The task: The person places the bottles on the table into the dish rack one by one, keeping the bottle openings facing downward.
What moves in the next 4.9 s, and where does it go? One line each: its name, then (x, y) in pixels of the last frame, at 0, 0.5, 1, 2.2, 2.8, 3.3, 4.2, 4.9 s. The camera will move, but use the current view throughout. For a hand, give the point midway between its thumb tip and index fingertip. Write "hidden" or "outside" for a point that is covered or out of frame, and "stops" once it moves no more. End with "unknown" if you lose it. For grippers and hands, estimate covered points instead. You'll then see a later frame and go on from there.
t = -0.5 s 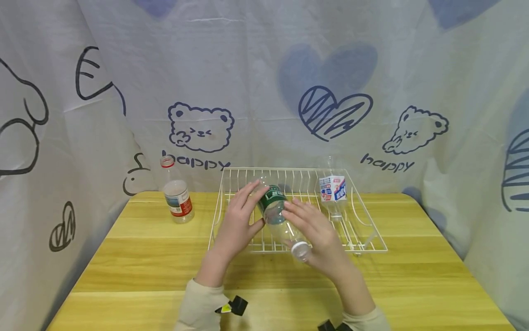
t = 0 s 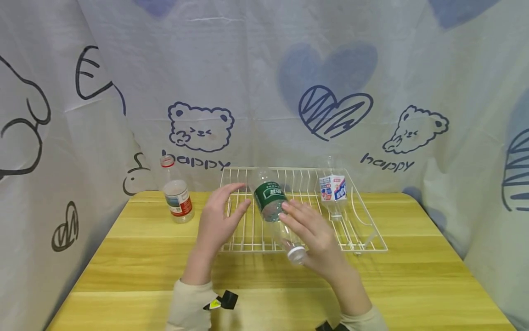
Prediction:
clear plastic bottle with green label: (275, 212) (256, 225) (250, 231) (246, 232) (246, 232) (242, 225) (247, 226) (271, 199)
left hand: (246, 190) (232, 186) (234, 188) (238, 187) (236, 185) (228, 181) (239, 183) (267, 159)
right hand: (278, 224) (261, 238) (250, 246) (242, 252) (249, 245) (277, 220) (363, 197) (350, 207)

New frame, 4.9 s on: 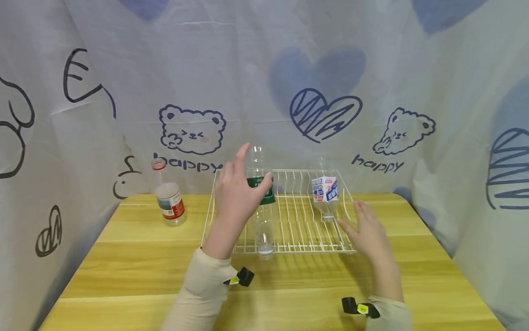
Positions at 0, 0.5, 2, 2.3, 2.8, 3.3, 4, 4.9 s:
clear plastic bottle with green label: (262, 200) (282, 180) (300, 182) (300, 181) (297, 182) stops
left hand: (259, 160) (279, 144) (297, 152) (297, 151) (296, 151) (295, 152) (294, 152) (298, 142)

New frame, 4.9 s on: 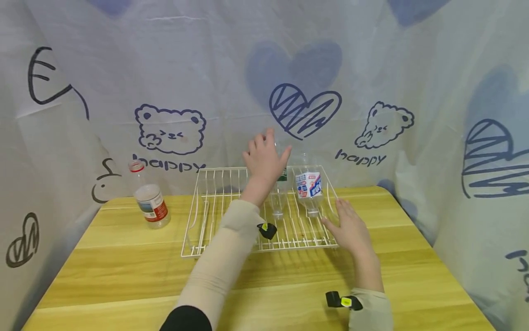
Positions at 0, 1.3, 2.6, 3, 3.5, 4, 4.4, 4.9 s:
left hand: (279, 139) (193, 178) (141, 188) (146, 195) (155, 200) (153, 198) (152, 199) (151, 193)

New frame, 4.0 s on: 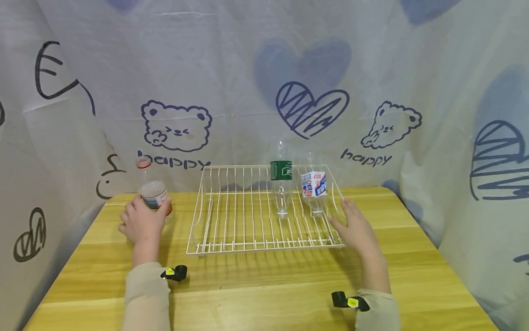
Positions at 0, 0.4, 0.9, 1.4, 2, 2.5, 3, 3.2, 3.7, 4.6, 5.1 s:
clear plastic bottle with red and white label: (153, 191) (152, 192) (151, 184) (163, 173) (194, 173) (223, 181) (248, 194) (255, 199) (264, 210) (265, 215) (263, 215)
left hand: (158, 195) (156, 196) (156, 190) (165, 182) (191, 179) (214, 182) (237, 189) (244, 193) (255, 199) (260, 203) (257, 200)

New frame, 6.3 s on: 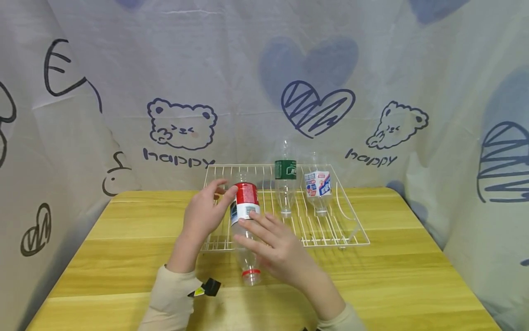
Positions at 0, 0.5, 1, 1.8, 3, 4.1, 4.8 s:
clear plastic bottle with red and white label: (246, 223) (237, 231) (235, 232) (223, 223) (225, 187) (246, 175) (250, 179)
left hand: (233, 183) (232, 183) (232, 185) (213, 178) (216, 144) (247, 140) (251, 146)
right hand: (245, 239) (232, 250) (230, 252) (253, 228) (322, 197) unknown

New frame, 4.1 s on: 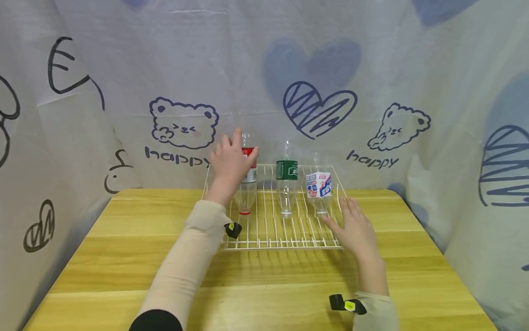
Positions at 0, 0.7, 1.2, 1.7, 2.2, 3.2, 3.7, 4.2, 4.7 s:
left hand: (249, 140) (252, 146) (256, 145) (254, 145) (254, 145) (256, 142) (258, 138) (273, 137) (293, 149)

